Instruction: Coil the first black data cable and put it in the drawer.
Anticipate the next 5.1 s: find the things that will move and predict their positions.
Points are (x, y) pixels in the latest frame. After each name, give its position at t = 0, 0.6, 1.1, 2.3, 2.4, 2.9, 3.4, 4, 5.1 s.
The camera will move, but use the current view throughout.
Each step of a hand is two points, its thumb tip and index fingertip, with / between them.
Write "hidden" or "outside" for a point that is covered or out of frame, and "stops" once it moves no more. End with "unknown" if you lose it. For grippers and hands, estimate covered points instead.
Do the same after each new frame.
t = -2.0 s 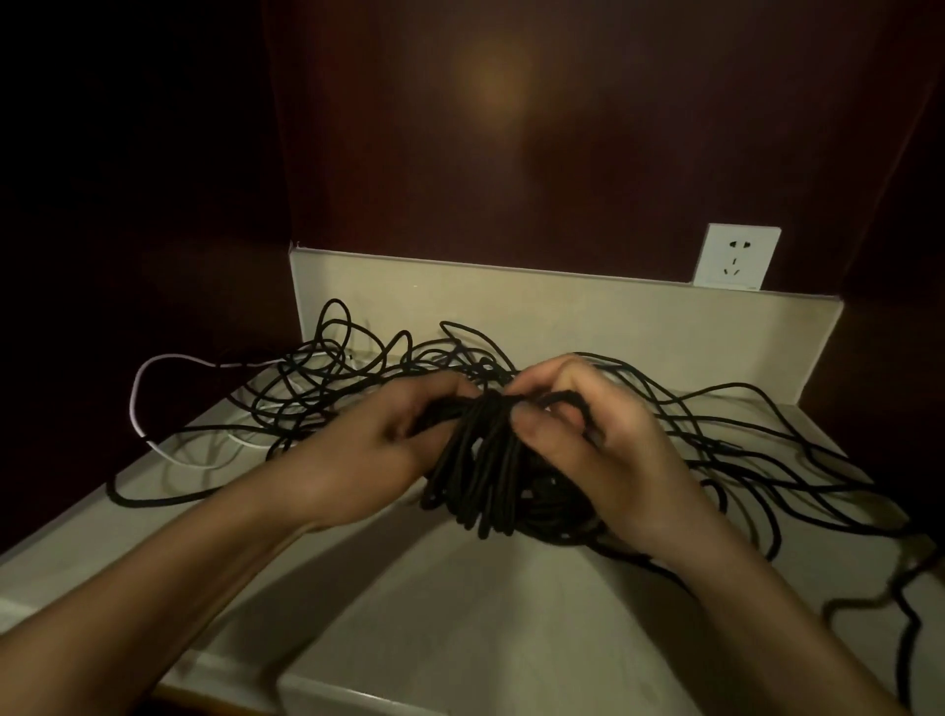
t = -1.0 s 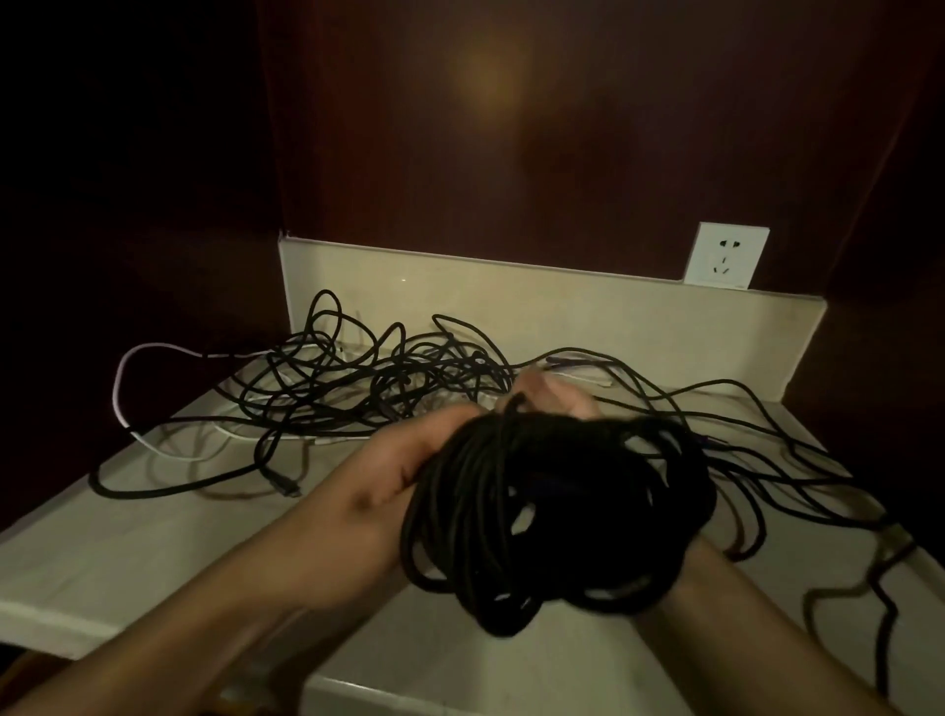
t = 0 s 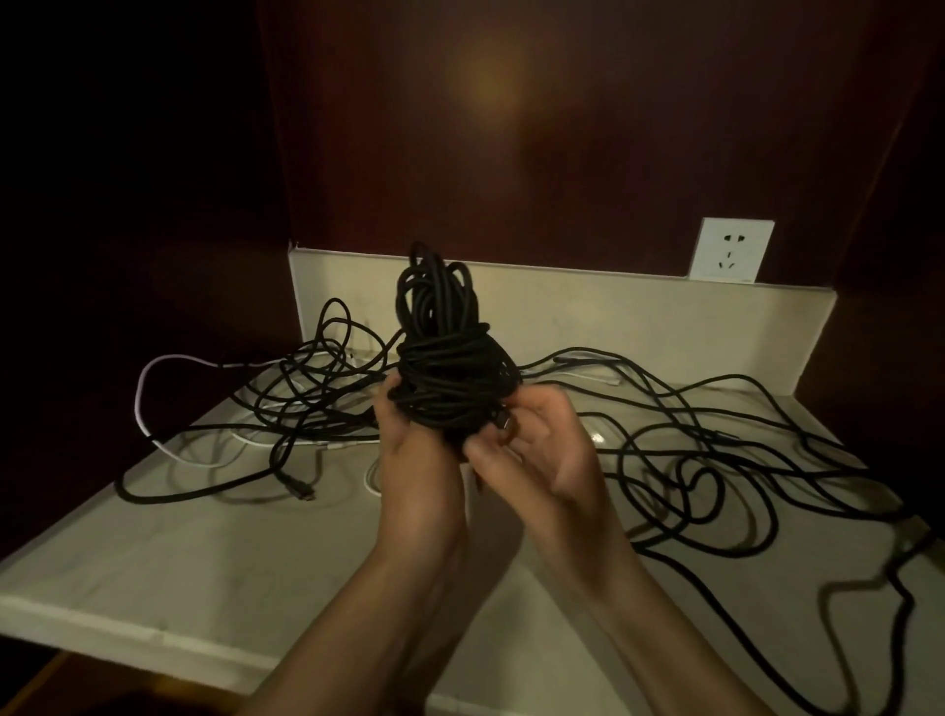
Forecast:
coiled black data cable: (447, 359) (492, 375) (450, 385) (405, 374) (405, 380) (408, 380) (391, 377) (453, 416) (475, 471)
left hand: (452, 395)/(439, 366) (495, 444)/(479, 350) (492, 397)/(517, 391) (487, 408)/(481, 392) (476, 409)/(467, 405) (489, 423)/(465, 421) (464, 422)/(461, 403) (485, 483)/(495, 408) (484, 538)/(541, 475)
right hand: (470, 437)/(480, 399) (492, 420)/(523, 385) (522, 409)/(518, 381) (491, 391)/(479, 399) (495, 395)/(472, 402) (469, 378)/(483, 427) (471, 367)/(456, 334) (501, 363)/(509, 371) (513, 356)/(506, 357)

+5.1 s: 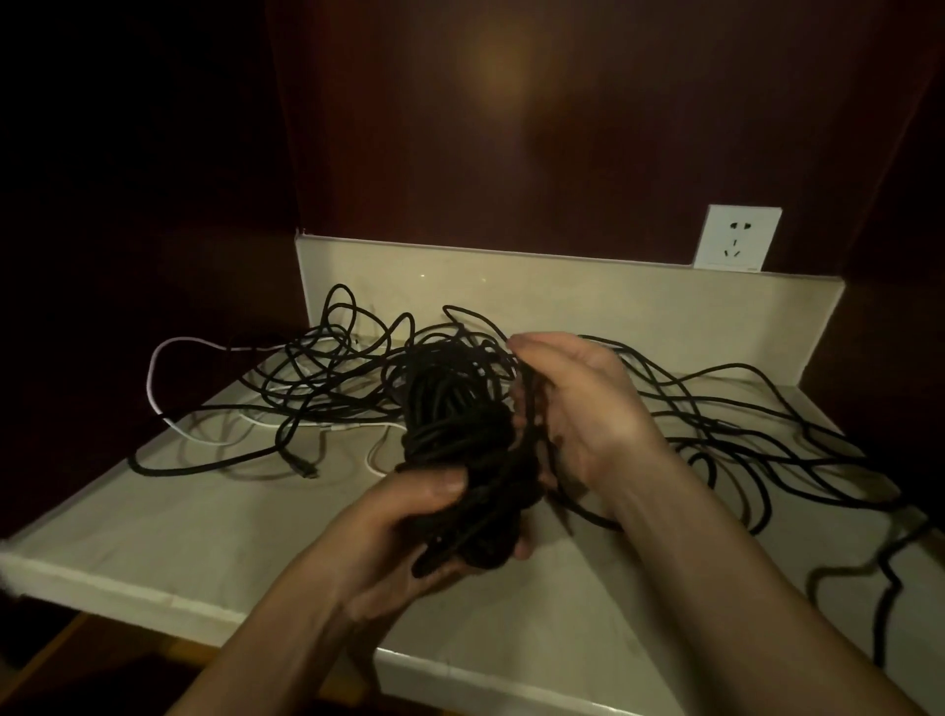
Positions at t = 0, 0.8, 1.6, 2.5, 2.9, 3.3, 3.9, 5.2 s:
coiled black data cable: (465, 450) (485, 455) (486, 455) (427, 451) (394, 541) (310, 599) (315, 680) (197, 568)
left hand: (465, 509)/(528, 455) (557, 563)/(417, 328) (411, 404)/(445, 372) (368, 413)/(444, 405) (340, 494)/(358, 412) (256, 528)/(314, 477) (241, 652)/(332, 557) (79, 567)/(198, 525)
right hand: (506, 341)/(500, 342) (490, 379)/(482, 394) (470, 369)/(465, 381) (487, 366)/(490, 357) (446, 473)/(377, 480) (310, 602)/(343, 521) (385, 605)/(360, 590) (277, 552)/(256, 537)

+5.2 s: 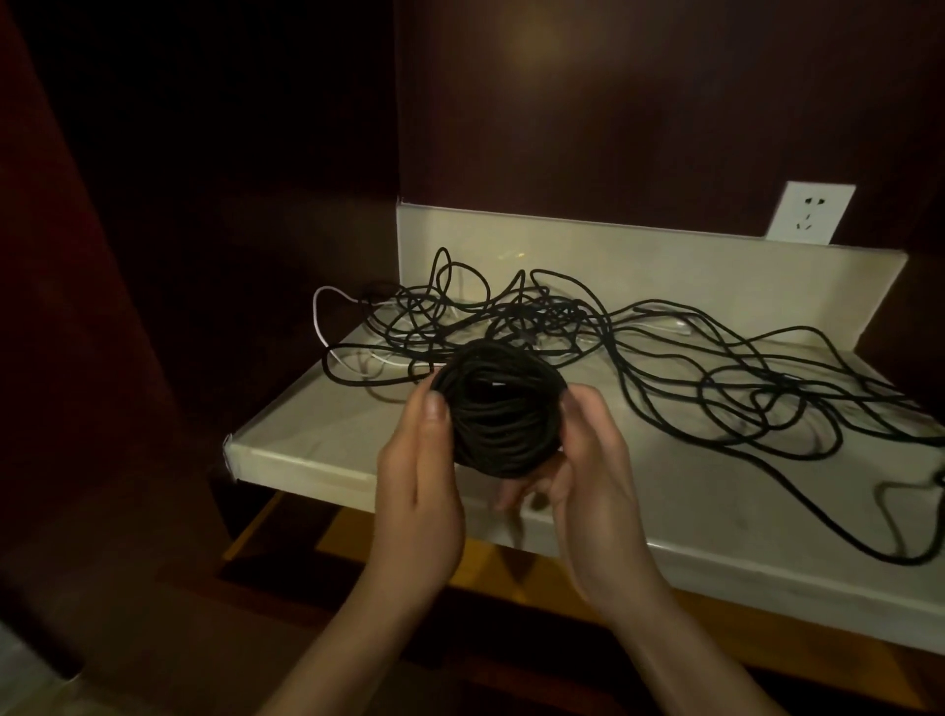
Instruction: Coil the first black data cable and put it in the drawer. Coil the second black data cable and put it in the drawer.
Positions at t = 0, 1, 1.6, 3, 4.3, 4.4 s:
coiled black data cable: (499, 409) (418, 592) (382, 657) (396, 571) hidden hidden
black data cable with silver plug: (768, 396) (768, 396) (768, 396) (768, 396) (779, 417) (787, 424)
left hand: (445, 396)/(490, 384) (368, 549)/(407, 517) (326, 613)/(347, 597) (401, 551)/(391, 561) outside outside
right hand: (560, 397)/(520, 398) (447, 603)/(457, 534) (416, 662)/(418, 593) (401, 569)/(391, 529) (896, 528)/outside (886, 539)/outside

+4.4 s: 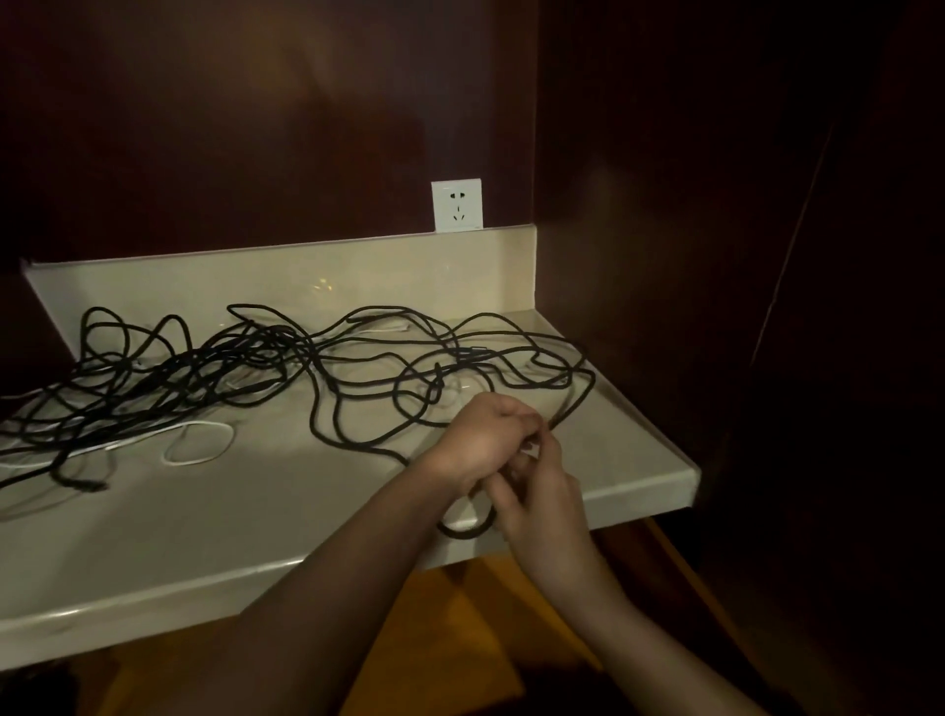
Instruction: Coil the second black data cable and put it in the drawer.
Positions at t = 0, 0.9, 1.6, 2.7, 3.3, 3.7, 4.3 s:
black data cable with silver plug: (470, 388) (455, 396) (454, 388) (471, 393) (495, 389) (510, 384) (476, 373)
left hand: (537, 415)/(546, 433) (404, 368)/(416, 377) (447, 433)/(413, 368) (401, 405)/(403, 375) (449, 381)/(440, 380) (460, 381)/(438, 360) (417, 273)/(348, 182)
right hand: (482, 470)/(518, 410) (488, 440)/(486, 412) (581, 350)/(584, 357) (532, 332)/(539, 319) (562, 232)/(562, 246) (637, 182)/(641, 194) (486, 211)/(483, 229)

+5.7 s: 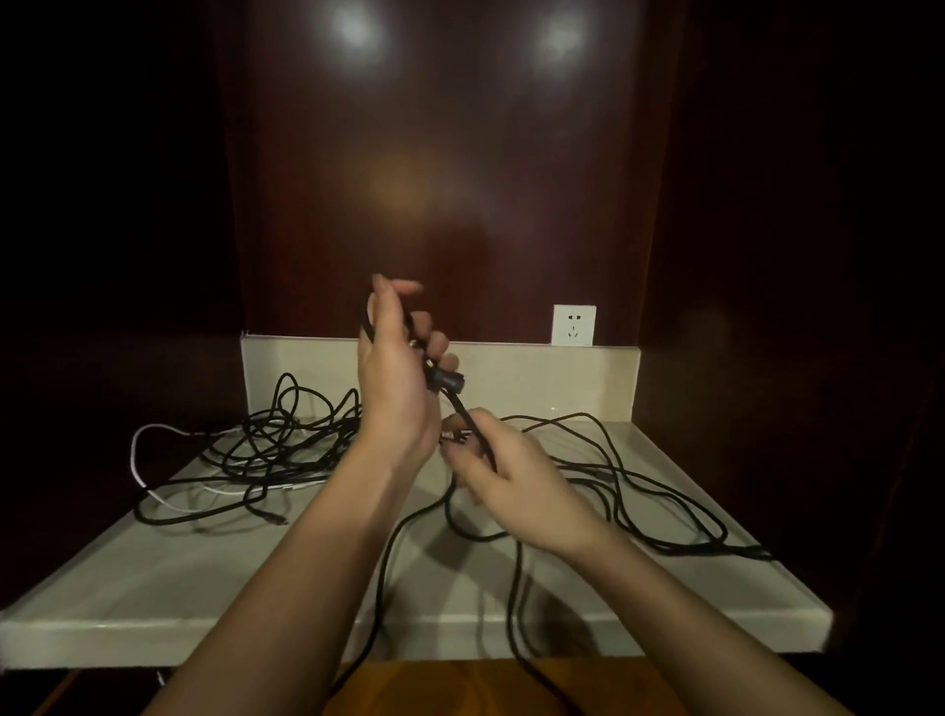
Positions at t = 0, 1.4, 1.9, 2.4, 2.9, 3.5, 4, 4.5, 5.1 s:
black data cable with silver plug: (436, 376) (423, 433) (401, 384) (445, 394) (452, 477) (420, 425) (403, 374) (453, 408) (445, 459)
left hand: (378, 278)/(415, 292) (435, 380)/(485, 373) (358, 329)/(375, 318) (466, 375)/(465, 342) (485, 506)/(505, 499) (421, 392)/(465, 367) (417, 359)/(422, 333) (471, 384)/(465, 369) (475, 472)/(514, 460)
right hand: (447, 443)/(445, 443) (472, 401)/(503, 407) (441, 460)/(428, 477) (453, 475)/(457, 508) (440, 440)/(477, 423) (465, 429)/(461, 453) (436, 492)/(426, 517) (461, 479)/(459, 496) (479, 417)/(518, 398)

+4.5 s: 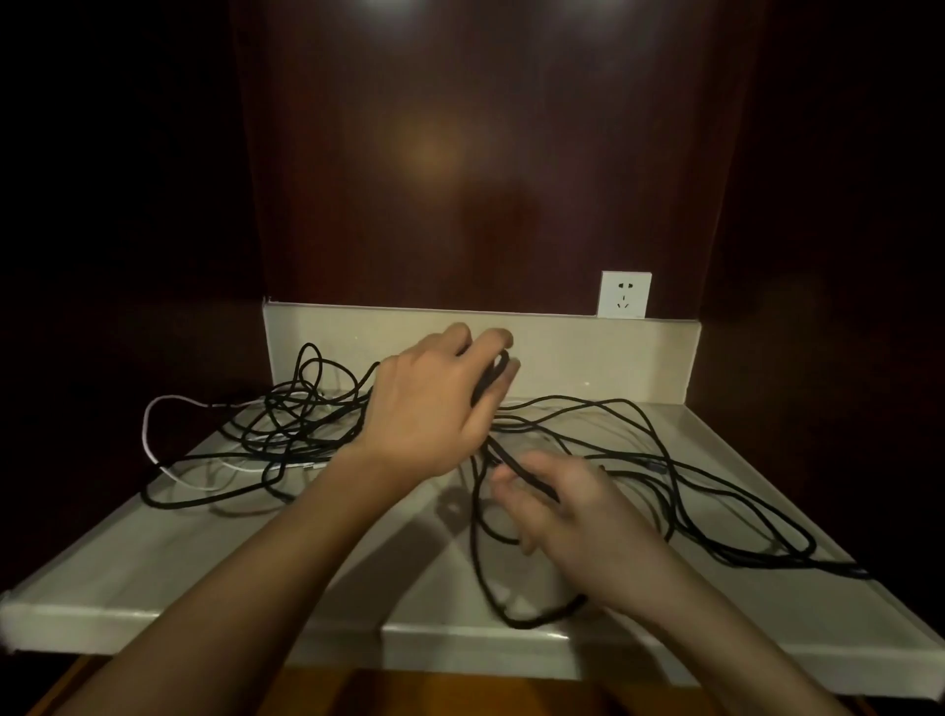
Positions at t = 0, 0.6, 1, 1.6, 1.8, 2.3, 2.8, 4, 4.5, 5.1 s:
black data cable with silver plug: (489, 391) (480, 456) (479, 470) (469, 377) (448, 364) (444, 279) (501, 445) (464, 392) (462, 409) (475, 422)
left hand: (512, 362)/(504, 343) (517, 473)/(566, 458) (520, 462)/(554, 421) (472, 365)/(497, 294) (448, 345)/(431, 287) (446, 285)/(458, 240) (574, 361)/(591, 433) (484, 362)/(466, 334) (418, 356)/(456, 362) (505, 361)/(485, 368)
right hand: (498, 478)/(495, 497) (525, 407)/(573, 382) (568, 324)/(568, 335) (506, 426)/(534, 348) (502, 446)/(489, 418) (530, 424)/(532, 433) (512, 377)/(547, 355) (493, 434)/(471, 408) (484, 441)/(473, 400) (502, 431)/(472, 414)

